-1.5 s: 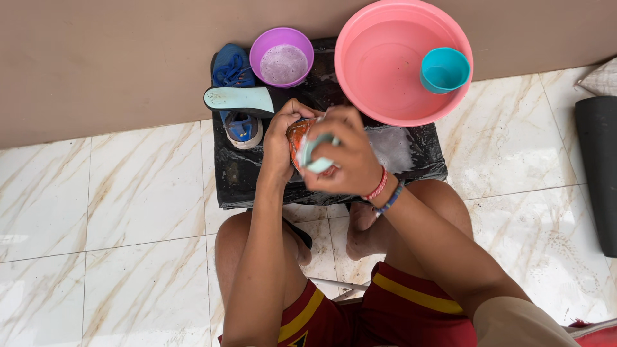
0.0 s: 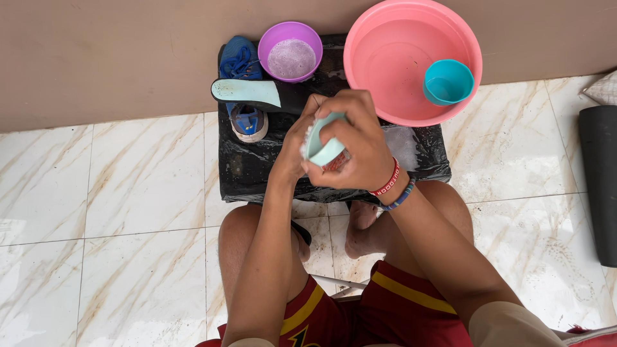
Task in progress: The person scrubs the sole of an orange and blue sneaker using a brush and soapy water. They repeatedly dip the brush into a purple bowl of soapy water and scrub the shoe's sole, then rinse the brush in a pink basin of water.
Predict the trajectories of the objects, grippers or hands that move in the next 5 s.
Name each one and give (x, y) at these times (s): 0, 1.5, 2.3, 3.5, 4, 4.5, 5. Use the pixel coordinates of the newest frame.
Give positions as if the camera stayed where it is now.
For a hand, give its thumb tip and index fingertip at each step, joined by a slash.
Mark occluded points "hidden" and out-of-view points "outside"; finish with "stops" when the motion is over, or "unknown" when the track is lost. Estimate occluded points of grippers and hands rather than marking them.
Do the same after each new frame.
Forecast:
orange-soled blue sneaker: (330, 160) (323, 137) (335, 146) (326, 134) (339, 136) (328, 137) (323, 142)
mint green scrub brush: (323, 140) (336, 125) (357, 107) (397, 83) (379, 97) (358, 119) (331, 150)
left hand: (324, 118)/(326, 121) (278, 92)/(279, 116) (308, 146)/(282, 135) (340, 164)/(307, 131) (351, 131)/(317, 134) (329, 131)/(312, 130) (323, 147)/(308, 140)
right hand: (305, 158)/(326, 143) (320, 120)/(337, 126) (351, 93)/(367, 104) (410, 68)/(413, 80) (385, 81)/(392, 91) (349, 122)/(358, 114) (334, 158)/(326, 146)

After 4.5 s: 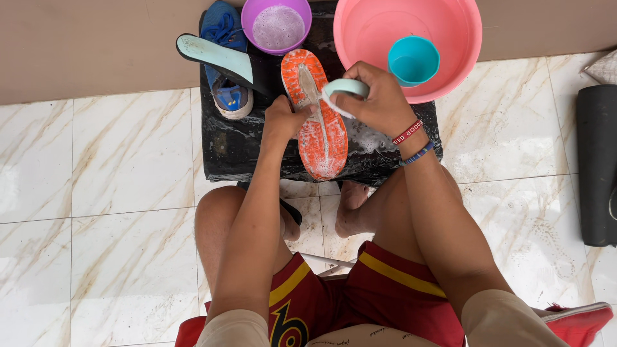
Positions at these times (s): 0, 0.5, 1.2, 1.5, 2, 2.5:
mint green scrub brush: (343, 94) (317, 128) (314, 122) (309, 133) (307, 157) (302, 148)
left hand: (315, 107)/(298, 107) (309, 125)/(294, 118) (307, 117)/(298, 108) (304, 116)/(297, 107) stops
right hand: (334, 98)/(344, 89) (319, 137)/(312, 124) (320, 131)/(313, 118) (314, 142)/(306, 130) (315, 164)/(304, 159) (312, 156)/(307, 151)

